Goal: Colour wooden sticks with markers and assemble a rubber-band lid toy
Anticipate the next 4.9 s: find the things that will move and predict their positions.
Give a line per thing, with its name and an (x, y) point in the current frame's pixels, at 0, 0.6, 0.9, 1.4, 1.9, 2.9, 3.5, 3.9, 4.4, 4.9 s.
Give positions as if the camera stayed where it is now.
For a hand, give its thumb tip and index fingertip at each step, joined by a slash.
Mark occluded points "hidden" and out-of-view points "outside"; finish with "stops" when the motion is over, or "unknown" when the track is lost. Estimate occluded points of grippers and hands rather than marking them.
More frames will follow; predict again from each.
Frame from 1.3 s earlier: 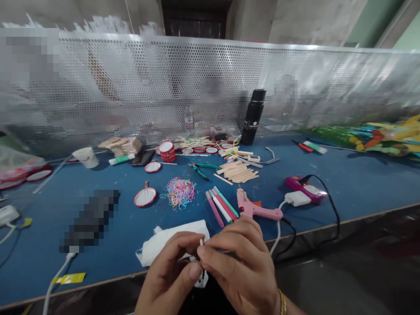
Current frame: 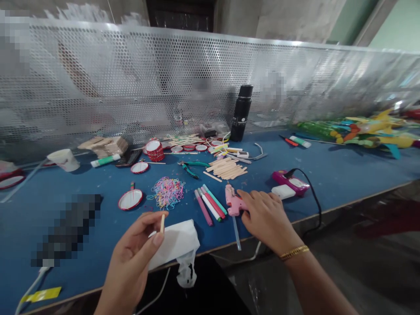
short wooden stick: (163, 224) (167, 226) (160, 228) (164, 231) (163, 233) (160, 230) (161, 231) (162, 231) (161, 232) (158, 228)
pink hot glue gun: (236, 203) (236, 249) (223, 251) (221, 247) (220, 243) (217, 247) (216, 243) (214, 249) (211, 243) (213, 246)
left hand: (165, 226)/(162, 216) (169, 234)/(171, 218) (159, 235)/(167, 217) (161, 238)/(169, 222) (160, 242)/(169, 224) (157, 239)/(165, 221) (160, 239)/(165, 223) (162, 238)/(165, 224) (161, 239)/(163, 223) (154, 234)/(166, 220)
right hand: (249, 208)/(239, 193) (248, 267)/(214, 259) (246, 265)/(218, 279) (241, 251)/(222, 280) (239, 249)/(221, 273) (235, 252)/(221, 278) (235, 247)/(216, 268) (231, 252)/(216, 272) (230, 252)/(215, 271) (233, 255)/(215, 276)

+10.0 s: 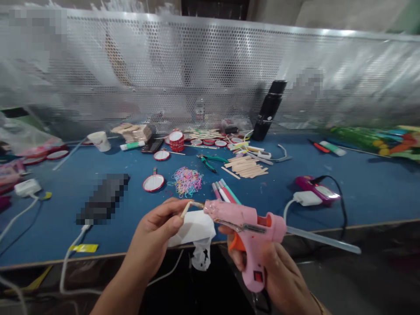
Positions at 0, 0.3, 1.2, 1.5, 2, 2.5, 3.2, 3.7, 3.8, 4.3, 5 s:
short wooden stick: (185, 211) (179, 206) (150, 206) (115, 204) (94, 211) (107, 213) (136, 212) (154, 210) (156, 208) (161, 207) (162, 206)
pink hot glue gun: (248, 227) (313, 207) (262, 205) (263, 210) stops
red-rimmed jar lid toy: (154, 183) (154, 183) (154, 183) (154, 183) (154, 183) (153, 186) (177, 239) (187, 242) stops
left hand: (186, 216)/(185, 204) (180, 211)/(179, 199) (147, 212)/(159, 198) (111, 208)/(131, 195) (88, 215)/(115, 201) (100, 218)/(122, 204) (129, 219)/(146, 205) (148, 217)/(165, 205) (150, 215)/(166, 203) (156, 213)/(170, 202) (158, 213)/(171, 200)
right hand: (265, 241)/(228, 238) (307, 222)/(280, 209) (272, 211)/(265, 198) (260, 199)/(258, 187) (140, 190)/(158, 175) (148, 192)/(158, 177) (176, 261)/(179, 216) (186, 261)/(194, 224) stops

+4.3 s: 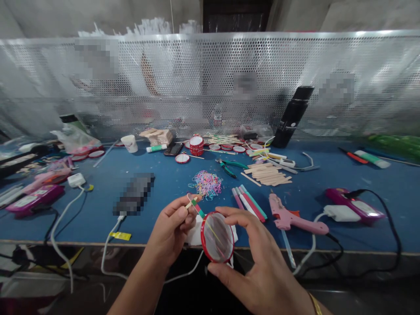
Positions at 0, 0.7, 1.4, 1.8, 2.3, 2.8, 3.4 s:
short wooden stick: (191, 203) (192, 202) (196, 197) (204, 185) (201, 187) (199, 190) (202, 165)
red-rimmed jar lid toy: (217, 237) (217, 237) (218, 233) (219, 218) (216, 221) (214, 224) (215, 200)
left hand: (190, 208)/(197, 199) (191, 208)/(198, 198) (186, 203)/(199, 192) (188, 197)/(192, 195) (189, 184)/(197, 185) (196, 184)/(202, 192) (197, 203)/(195, 216)
right hand: (213, 257)/(225, 224) (212, 257)/(225, 224) (210, 251)/(227, 221) (210, 227)/(225, 208) (206, 231)/(223, 207) (204, 234)/(221, 210) (206, 208)/(225, 187)

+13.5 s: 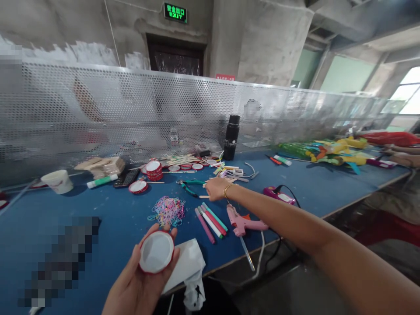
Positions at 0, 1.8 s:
red-rimmed jar lid toy: (157, 252) (145, 258)
left hand: (141, 245)/(153, 221) (161, 237)/(150, 231)
right hand: (209, 198)/(209, 191) (255, 182)/(252, 184)

